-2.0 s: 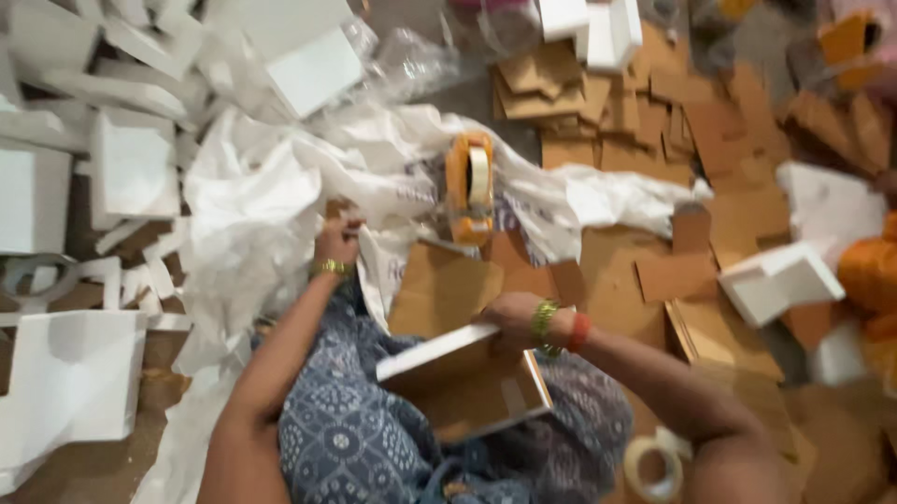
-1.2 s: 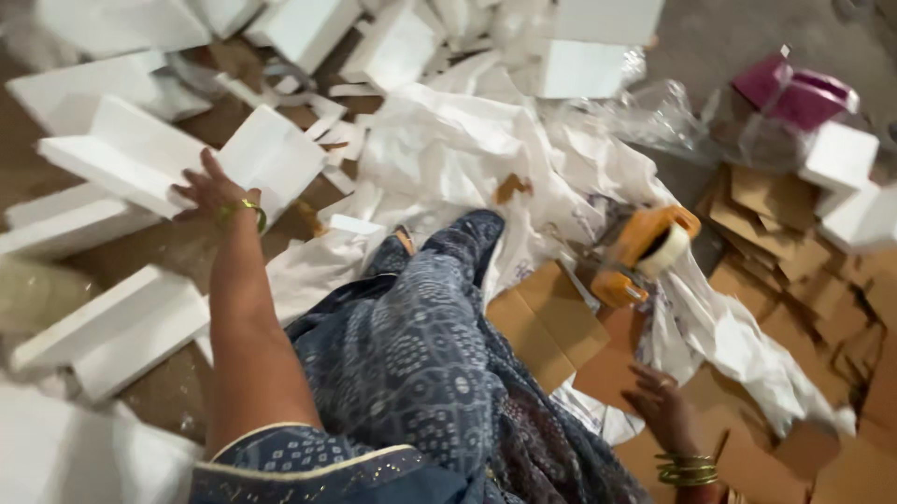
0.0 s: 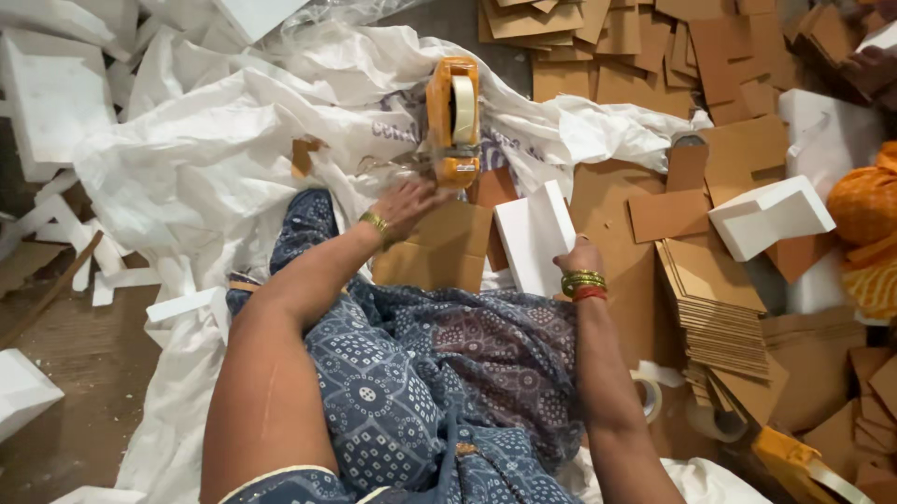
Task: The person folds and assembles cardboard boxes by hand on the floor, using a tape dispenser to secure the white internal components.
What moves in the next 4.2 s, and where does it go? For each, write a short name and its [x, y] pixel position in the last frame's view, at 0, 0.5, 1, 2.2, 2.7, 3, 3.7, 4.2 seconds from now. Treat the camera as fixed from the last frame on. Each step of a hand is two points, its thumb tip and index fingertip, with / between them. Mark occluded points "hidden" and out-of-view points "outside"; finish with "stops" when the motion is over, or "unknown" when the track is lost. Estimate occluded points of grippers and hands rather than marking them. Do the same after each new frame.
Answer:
white foam corner piece: [537, 241] [537, 243] [533, 241] [481, 242] [431, 229] [441, 232] [456, 235] [451, 238]
flat brown cardboard sheet: [435, 246] [439, 246] [436, 241] [439, 221] [429, 223] stops
left hand: [430, 222]/[448, 183] [408, 258]/[426, 207] [399, 268]/[422, 205] [415, 184]/[421, 174] [433, 215]/[421, 205] [422, 224]/[425, 209] [406, 228]/[406, 204] [403, 230]/[400, 208]
right hand: [557, 258]/[574, 247] [554, 265]/[572, 251] [549, 264]/[566, 250] [521, 252]/[532, 230] [460, 224]/[465, 187] [461, 225]/[466, 194] [663, 272]/[670, 252] [668, 279]/[662, 248]

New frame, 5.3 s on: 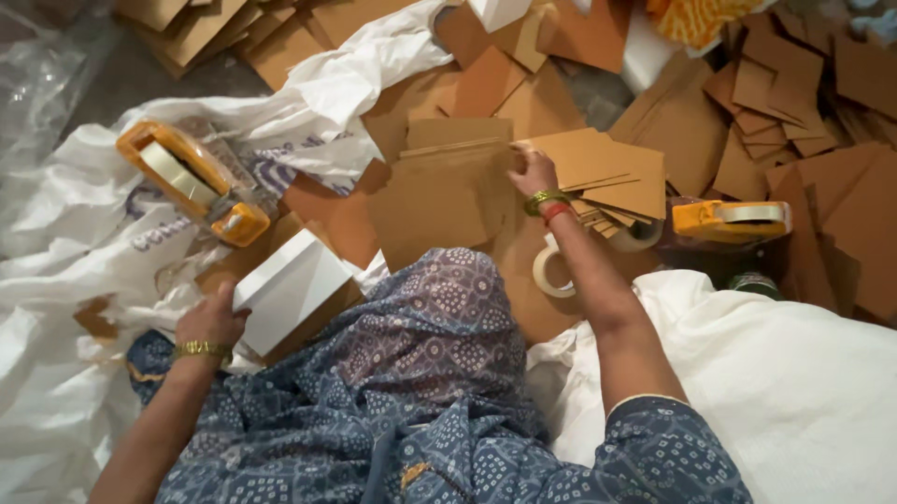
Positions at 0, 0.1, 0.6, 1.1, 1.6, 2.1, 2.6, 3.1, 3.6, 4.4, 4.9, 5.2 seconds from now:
white foam corner piece: [290, 290] [292, 290] [293, 289] [291, 286] [293, 285] [296, 281] [296, 282] [291, 282] [291, 281] [250, 290] [245, 286] [259, 273]
stack of brown cardboard sheets: [448, 189] [444, 191] [457, 186] [468, 177] stops
creased brown cardboard liner: hidden hidden [441, 223] [441, 223] [446, 226] [444, 220] [462, 213] [451, 214] [442, 213] [232, 364] [245, 347] [260, 330]
left hand: [249, 312]/[233, 288] [250, 311]/[233, 286] [250, 310]/[235, 287] [249, 308]/[235, 278] [251, 305]/[237, 279] [252, 302]/[238, 275] [253, 307]/[239, 278] [249, 306]/[233, 280] [251, 303]/[235, 278] [241, 311]/[227, 289] [220, 300]/[220, 292] [221, 302]/[221, 293]
right hand: [505, 174]/[510, 147] [480, 183]/[480, 154] [471, 245]/[460, 194] [466, 231]/[466, 167] [487, 229]/[477, 205] [484, 241]/[483, 216] [494, 239]/[491, 212] [479, 232]/[464, 195] [473, 244]/[461, 193] [279, 303]/[280, 301] [260, 282]/[245, 283] [292, 260]/[258, 227]

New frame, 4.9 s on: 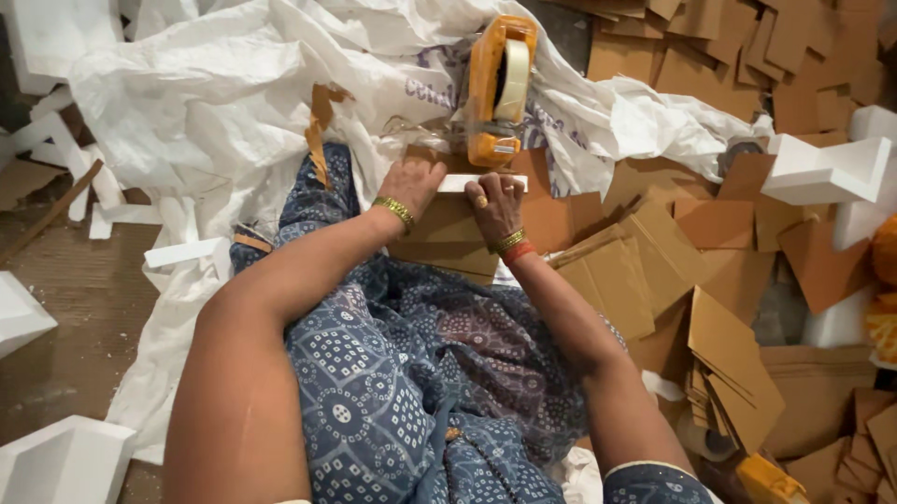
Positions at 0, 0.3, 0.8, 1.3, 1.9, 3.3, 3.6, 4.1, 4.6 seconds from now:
white foam corner piece: [460, 188] [469, 186] [462, 188] [469, 193] [467, 188] [467, 198] [464, 198] [465, 209] [462, 209]
left hand: [432, 179]/[436, 174] [428, 180]/[434, 175] [446, 185]/[452, 180] [447, 189]/[449, 186] [440, 189]/[452, 180] [436, 193]/[455, 184] [440, 197]/[454, 188] [445, 197]/[457, 193] [435, 202]/[447, 189]
right hand: [473, 195]/[468, 186] [505, 202]/[518, 160] [484, 194]/[499, 175] [506, 134]/[509, 141] [509, 191]/[507, 193] [501, 164]/[500, 171] [496, 168]/[498, 175] [498, 195]/[494, 186] [492, 224]/[499, 209]

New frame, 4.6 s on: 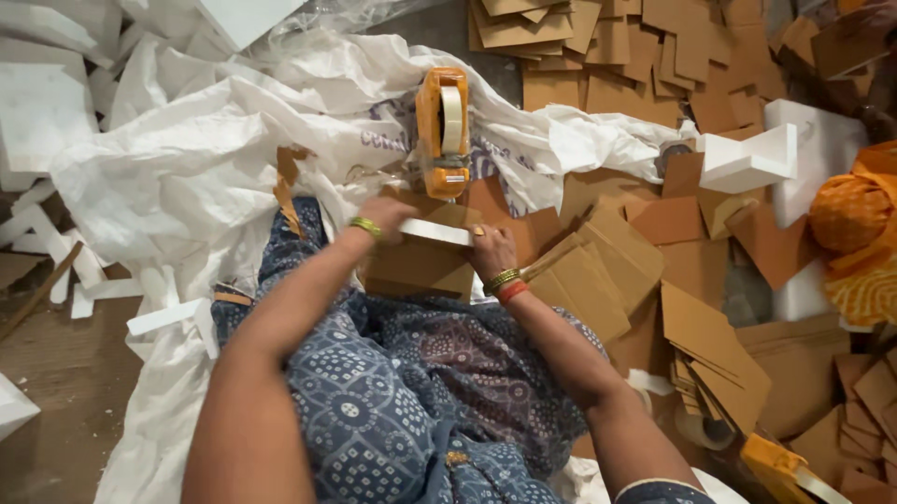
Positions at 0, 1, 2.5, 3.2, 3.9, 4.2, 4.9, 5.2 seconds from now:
white foam corner piece: [432, 235] [469, 222] [467, 227] [466, 234] [450, 226] [479, 202] [419, 220] [422, 222]
creased brown cardboard liner: [421, 267] [450, 255] [462, 260] [456, 264] [449, 263] [472, 245] [424, 259] [424, 260]
left hand: [405, 232]/[415, 218] [433, 223]/[432, 209] [437, 239]/[431, 214] [420, 232]/[422, 208] [430, 227]/[429, 206] [459, 223]/[449, 188] [431, 221]/[432, 214] [433, 234]/[437, 212]
right hand: [461, 245]/[466, 230] [460, 227]/[459, 232] [445, 186]/[446, 195] [440, 205]/[450, 196] [476, 244]/[470, 218] [495, 245]/[510, 230] [489, 179]/[494, 175] [456, 162]/[459, 170]

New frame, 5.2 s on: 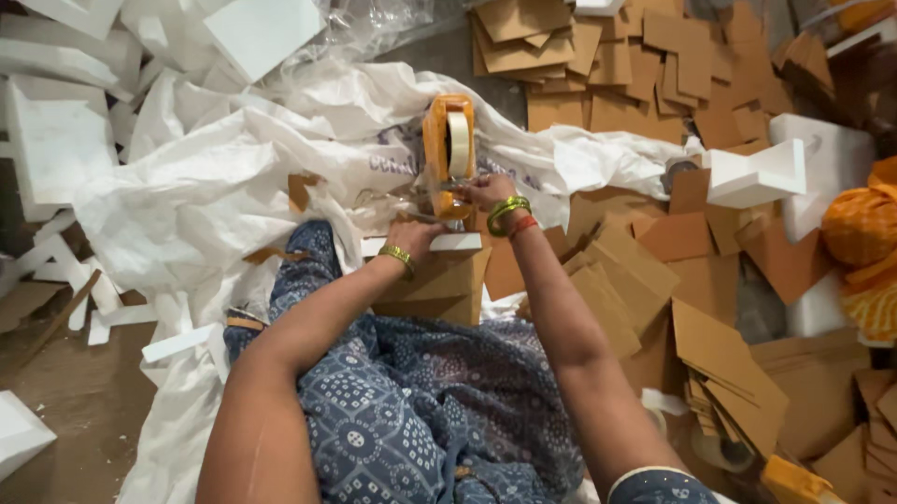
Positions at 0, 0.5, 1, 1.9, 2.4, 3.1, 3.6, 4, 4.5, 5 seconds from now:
white foam corner piece: [428, 245] [423, 237] [424, 239] [430, 251] [424, 252] [428, 257] [420, 250] [468, 251] [469, 237] [481, 247]
creased brown cardboard liner: [430, 281] [426, 278] [422, 277] [430, 288] [435, 285] [433, 288] [418, 280] [461, 282] [459, 269] [462, 281]
left hand: [439, 256]/[442, 234] [430, 248]/[436, 229] [426, 245]/[439, 230] [428, 256]/[439, 244] [436, 259]/[447, 244] [431, 256]/[437, 250] [382, 259]/[390, 242] [433, 251]/[439, 232] [432, 250]/[434, 227] [438, 254]/[443, 236]
right hand: [459, 185]/[462, 193] [478, 225]/[475, 230] [468, 264]/[470, 264] [486, 240]/[492, 223] [455, 207]/[455, 212] [461, 238]/[470, 235] [465, 250]/[460, 241] [460, 175]/[467, 177] [464, 225]/[463, 232] [449, 263]/[448, 270]

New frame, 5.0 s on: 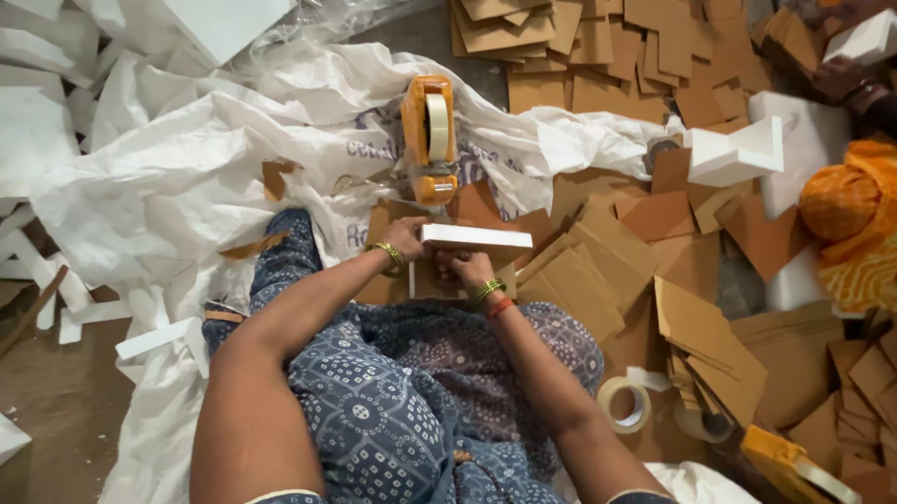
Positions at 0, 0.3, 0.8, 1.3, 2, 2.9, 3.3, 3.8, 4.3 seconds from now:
white foam corner piece: [474, 239] [475, 242] [475, 238] [474, 244] [470, 242] [471, 246] [450, 243] hidden hidden
left hand: [430, 248]/[436, 230] [430, 253]/[433, 230] [440, 260]/[436, 241] [448, 264]/[440, 243] [438, 253]/[434, 229] [428, 254]/[431, 230] [405, 241]/[406, 234] [270, 191]/[274, 179] [4, 432]/outside
right hand: [442, 256]/[442, 263] [442, 253]/[445, 265] [462, 251]/[476, 249] [443, 197]/[443, 205] [450, 195]/[445, 193] [457, 218]/[467, 213] [493, 259]/[488, 236] [479, 255]/[466, 231] [496, 250]/[485, 231]

